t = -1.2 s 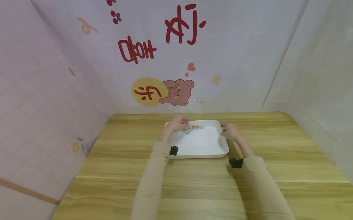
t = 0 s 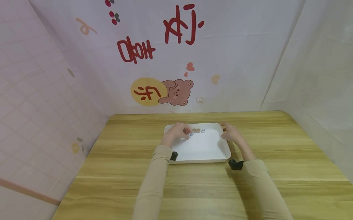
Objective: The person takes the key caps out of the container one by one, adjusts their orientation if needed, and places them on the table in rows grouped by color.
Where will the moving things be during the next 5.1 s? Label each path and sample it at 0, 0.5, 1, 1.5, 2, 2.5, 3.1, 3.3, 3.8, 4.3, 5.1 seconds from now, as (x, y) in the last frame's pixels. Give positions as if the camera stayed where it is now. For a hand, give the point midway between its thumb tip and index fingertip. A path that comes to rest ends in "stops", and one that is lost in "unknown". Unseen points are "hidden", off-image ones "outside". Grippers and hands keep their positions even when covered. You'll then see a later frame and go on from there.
white keycap: hidden (186, 127) (161, 126) (148, 138) stops
left hand: (191, 136) (187, 130) (161, 127) (148, 138) (148, 140) (169, 122) (194, 127) (193, 128) (195, 132) (195, 134) (197, 135)

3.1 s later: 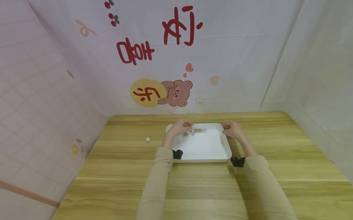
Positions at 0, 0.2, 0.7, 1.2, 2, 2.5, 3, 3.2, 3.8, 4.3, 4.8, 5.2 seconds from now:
white keycap: hidden hidden hidden hidden hidden (189, 128) (158, 126) (148, 130) (142, 139) stops
left hand: (193, 127) (193, 129) (195, 133) (194, 135) (196, 135) (189, 129) (159, 127) (150, 130) (142, 140) (142, 141) (149, 129) (181, 123)

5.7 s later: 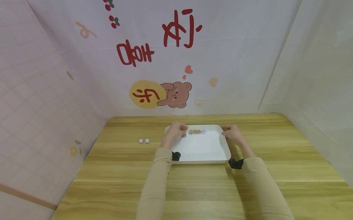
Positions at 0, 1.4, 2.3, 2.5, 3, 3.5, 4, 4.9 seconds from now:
white keycap: hidden (183, 134) (176, 123) (166, 124) (142, 130) (135, 140) stops
left hand: (187, 131) (187, 137) (177, 124) (167, 124) (142, 131) (135, 141) (135, 142) (178, 125)

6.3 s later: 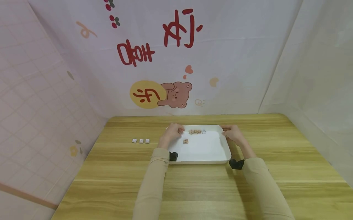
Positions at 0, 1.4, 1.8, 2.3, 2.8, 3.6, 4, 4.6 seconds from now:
white keycap: (181, 132) (182, 130) (177, 120) (154, 118) (138, 129) (129, 139) stops
left hand: (182, 133) (185, 130) (179, 121) (156, 119) (138, 130) (129, 140) (128, 141) (129, 137)

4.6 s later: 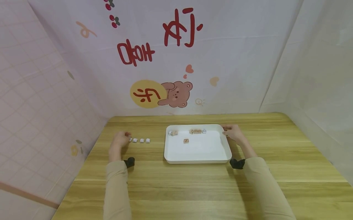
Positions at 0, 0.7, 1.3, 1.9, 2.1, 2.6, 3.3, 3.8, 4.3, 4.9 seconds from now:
white keycap: (170, 133) (170, 133) (170, 133) (170, 133) (171, 133) (171, 130) (163, 123) (142, 126) (122, 137) (124, 139)
left hand: (129, 136) (164, 125) (174, 128) (172, 134) (173, 135) (174, 129) (165, 124) (143, 127) (123, 138) (123, 139)

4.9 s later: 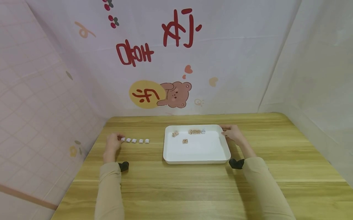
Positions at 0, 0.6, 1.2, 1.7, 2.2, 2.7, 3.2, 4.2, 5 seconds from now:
white keycap: (203, 131) (203, 131) (203, 131) (203, 131) (202, 133) (202, 135) (203, 129) (180, 123) (122, 131)
left hand: (122, 140) (131, 129) (191, 121) (205, 130) (204, 134) (203, 136) (206, 130) (182, 124) (123, 131)

